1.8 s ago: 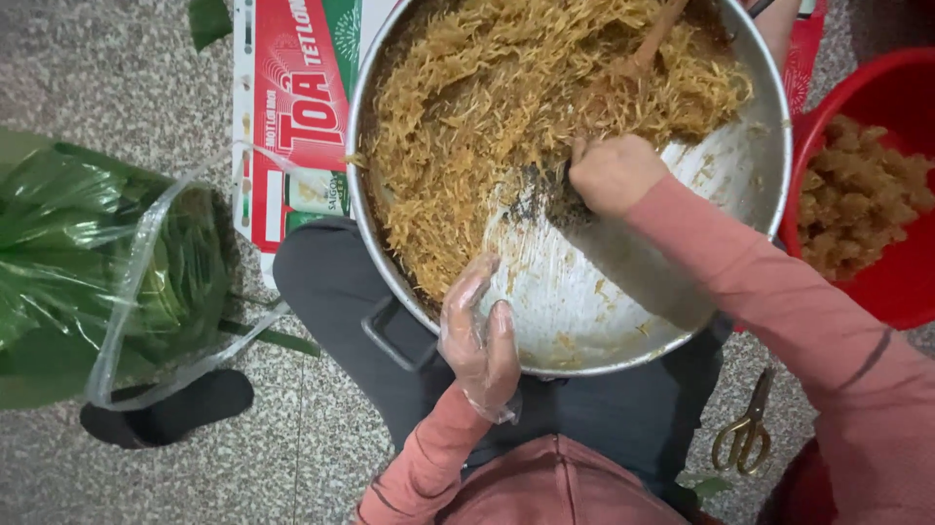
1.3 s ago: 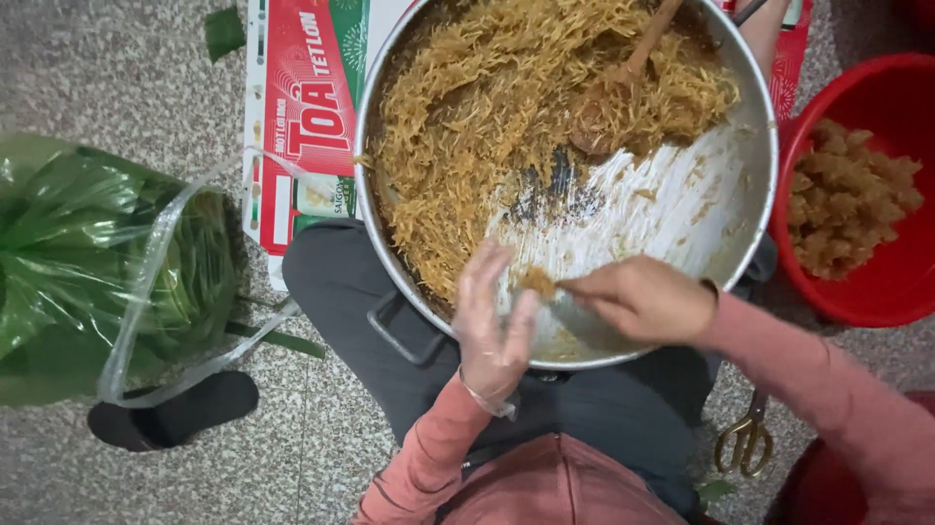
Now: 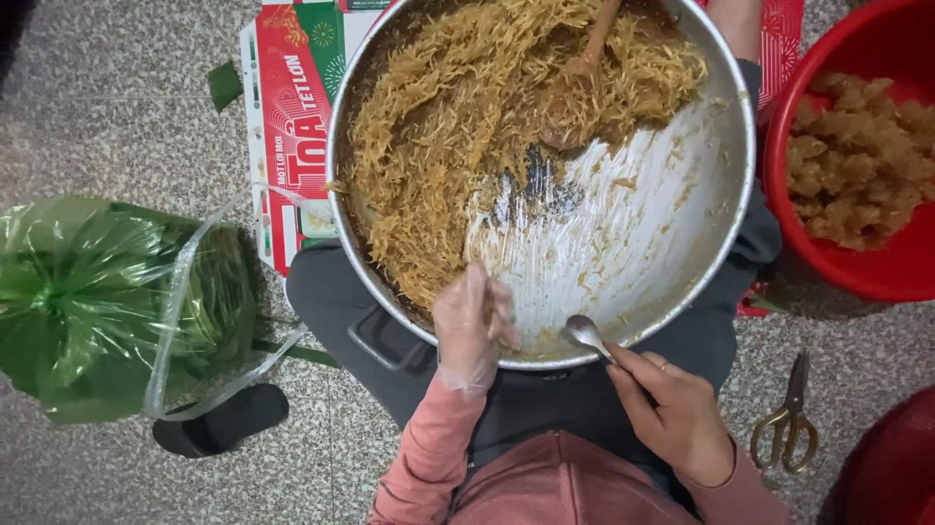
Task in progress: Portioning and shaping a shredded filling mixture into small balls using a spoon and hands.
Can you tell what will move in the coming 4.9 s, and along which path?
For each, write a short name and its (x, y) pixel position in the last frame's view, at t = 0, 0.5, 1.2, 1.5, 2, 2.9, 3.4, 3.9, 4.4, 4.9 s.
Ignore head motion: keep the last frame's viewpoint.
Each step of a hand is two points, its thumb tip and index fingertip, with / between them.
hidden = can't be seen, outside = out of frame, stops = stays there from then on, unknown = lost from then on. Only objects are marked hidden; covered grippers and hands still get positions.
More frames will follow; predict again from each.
small metal spoon: (595, 341) (599, 342) (600, 280) (600, 258) (508, 143) (519, 184) (538, 243) (599, 315) (614, 339) (613, 337)
ball of shredded filling: hidden hidden hidden hidden hidden (500, 186) (518, 243) (476, 308) (501, 298) (471, 325)
left hand: (475, 269)/(504, 296) (485, 271)/(504, 257) (891, 269)/(845, 177) (508, 277)/(502, 245) (441, 302)/(426, 282) (434, 303)/(416, 284) (458, 299)/(439, 267) (478, 294)/(484, 283) (464, 292)/(507, 270) (458, 278)/(465, 324)
right hand: (615, 377)/(607, 344) (620, 376)/(612, 344) (639, 384)/(638, 379) (639, 291)/(622, 265) (539, 161)/(540, 160) (546, 202)/(538, 193) (566, 255)/(558, 252) (638, 354)/(618, 313) (636, 370)/(632, 343) (628, 367)/(626, 339)

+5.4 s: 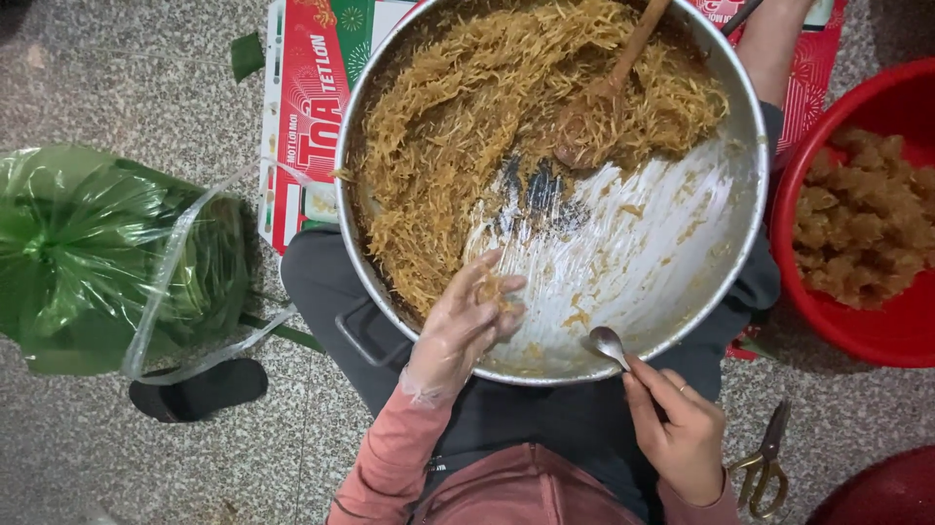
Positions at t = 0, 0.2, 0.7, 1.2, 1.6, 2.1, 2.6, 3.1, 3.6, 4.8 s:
small metal spoon: (617, 353) (617, 354) (617, 352) (616, 355) (615, 356) (576, 326) (542, 298) (528, 269) (460, 250) (473, 316)
ball of shredded filling: (491, 293) (482, 304) (477, 306) (473, 307) (585, 291) (816, 258) hidden hidden hidden hidden
left hand: (494, 310)/(498, 257) (459, 288)/(502, 280) (437, 275)/(453, 317) (457, 281)/(483, 281) (480, 295)/(477, 327) (789, 307)/(775, 217) (387, 295)/(386, 256) (390, 311)/(375, 271) (368, 315)/(360, 266) (379, 315)/(366, 267)
right hand: (628, 383)/(632, 356) (630, 383)/(631, 357) (630, 382)/(633, 356) (628, 383)/(631, 356) (628, 385)/(630, 358) (627, 395)/(627, 372) (563, 305)/(567, 302) (539, 275)/(560, 276) (499, 264)/(470, 236) (514, 329)/(488, 324)

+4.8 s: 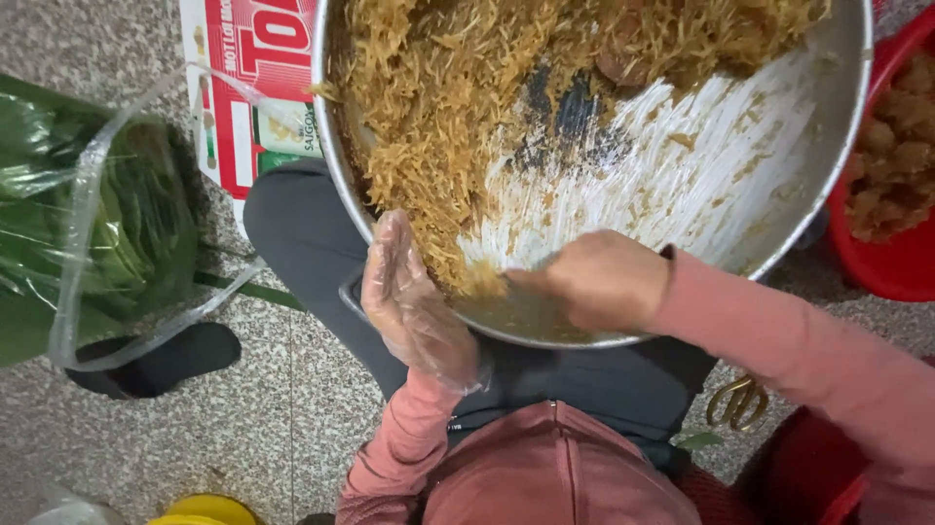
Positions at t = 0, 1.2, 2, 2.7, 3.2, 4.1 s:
small metal spoon: (501, 277) (581, 339) (630, 325) (603, 357) (609, 322) (871, 216)
ball of shredded filling: (481, 279) (529, 303) hidden hidden (504, 265) (928, 175)
left hand: (418, 301)/(385, 233) (583, 299)/(610, 255) (581, 298)/(596, 273) (610, 332)/(641, 325) (563, 286)/(576, 252) (557, 302)/(567, 212)
right hand: (554, 292)/(517, 285) (605, 367)/(583, 366) (651, 381)/(644, 343) (623, 378)/(597, 391) (634, 370)/(603, 365) (861, 272)/(846, 279)

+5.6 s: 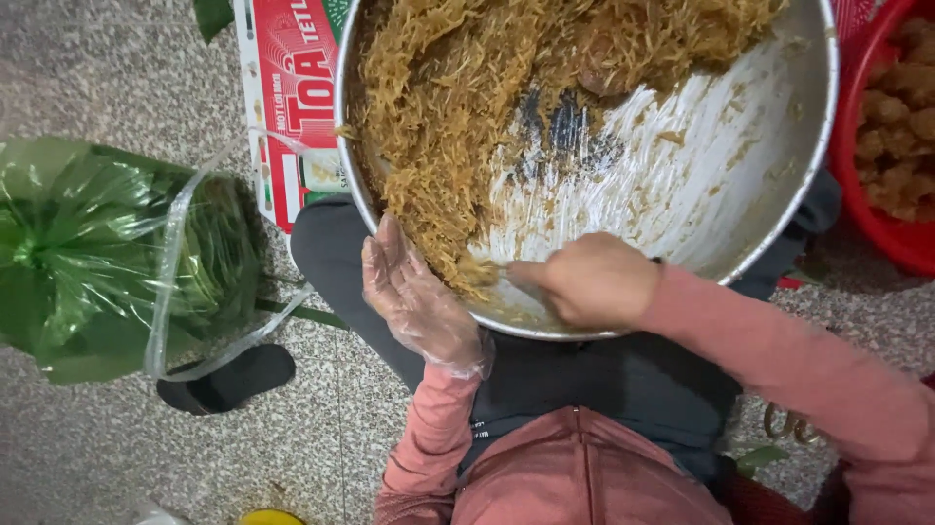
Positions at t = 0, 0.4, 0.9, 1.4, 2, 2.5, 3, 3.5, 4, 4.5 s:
small metal spoon: (497, 270) (509, 276) (523, 284) (569, 315) (565, 330) (590, 329) (574, 301) (584, 329) (526, 289) (480, 258)
ball of shredded filling: (475, 271) (486, 285) (504, 287) (521, 297) (545, 311) (567, 306) (553, 287) hidden hidden hidden
left hand: (397, 321)/(371, 243) (402, 318)/(376, 245) (416, 307)/(388, 241) (535, 292)/(549, 276) (526, 283)/(545, 233) (590, 311)/(602, 278) (554, 299)/(563, 236) (579, 299)/(591, 292) outside (358, 347)/(350, 245)
right hand: (549, 289)/(527, 282) (535, 301)/(539, 300) (549, 299)/(550, 298) (599, 346)/(584, 331) (593, 352)/(577, 371) (601, 332)/(595, 371) (593, 336)/(585, 316) (611, 352)/(587, 362) (668, 326)/(651, 339) (518, 274)/(508, 250)

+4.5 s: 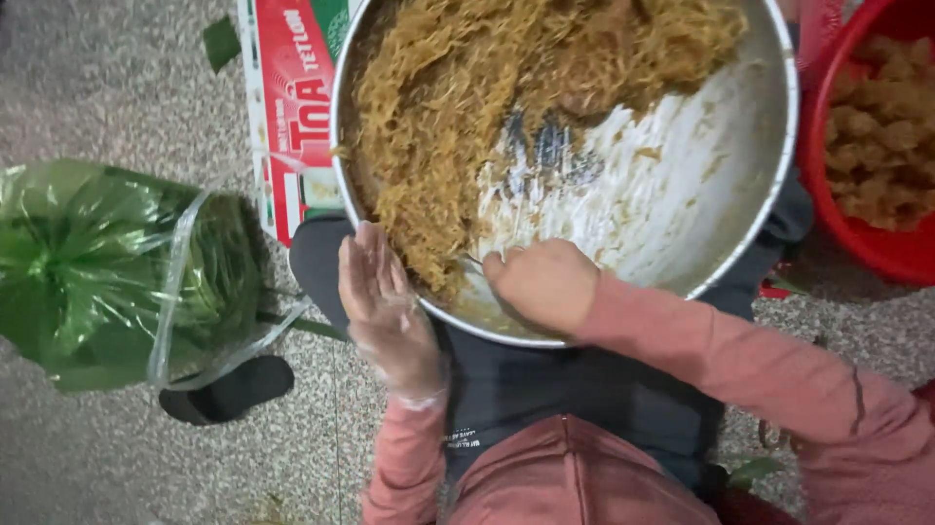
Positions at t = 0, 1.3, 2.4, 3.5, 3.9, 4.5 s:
small metal spoon: (475, 262) (524, 309) (537, 312) (594, 303) (609, 299) (586, 276)
ball of shredded filling: hidden (501, 307) (508, 281) (510, 247) (511, 234) hidden
left hand: (350, 336)/(347, 242) (463, 316)/(423, 253) (510, 272)/(512, 247) (445, 242)/(465, 299) (511, 238)/(506, 194) (451, 205)/(407, 151)
right hand: (512, 278)/(502, 255) (549, 320)/(551, 328) (583, 335)/(565, 299) (625, 331)/(617, 301) (634, 329)/(629, 305) (629, 320)/(596, 279)

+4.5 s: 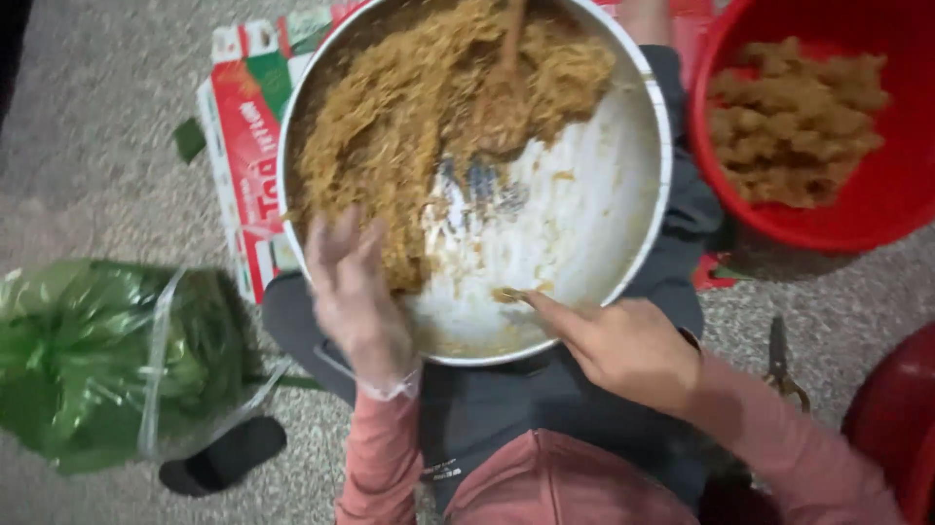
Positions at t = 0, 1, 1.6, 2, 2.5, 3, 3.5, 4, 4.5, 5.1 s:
small metal spoon: (519, 296) hidden (458, 333) (485, 319) (489, 337) (500, 339) (474, 322) (528, 309) (557, 290) (412, 250)
ball of shredded filling: hidden hidden (431, 332) (438, 314) (469, 325) (464, 319) (458, 313) (471, 287) hidden hidden
left hand: (372, 253)/(330, 214) (337, 352)/(305, 300) (458, 331)/(451, 307) (442, 328)/(449, 281) (443, 297)/(465, 273) (478, 315)/(489, 308) (458, 316)/(443, 255) (492, 295)/(496, 262) (492, 231)/(474, 165) (343, 331)/(311, 295)
right hand: (562, 330)/(529, 298) (450, 269)/(431, 253) (474, 341)/(497, 368) (510, 334)/(509, 325) (507, 347)/(501, 372) (512, 344)/(507, 378) (497, 352)/(491, 356) (551, 343)/(534, 355) (581, 327)/(566, 321) (435, 263)/(449, 274)

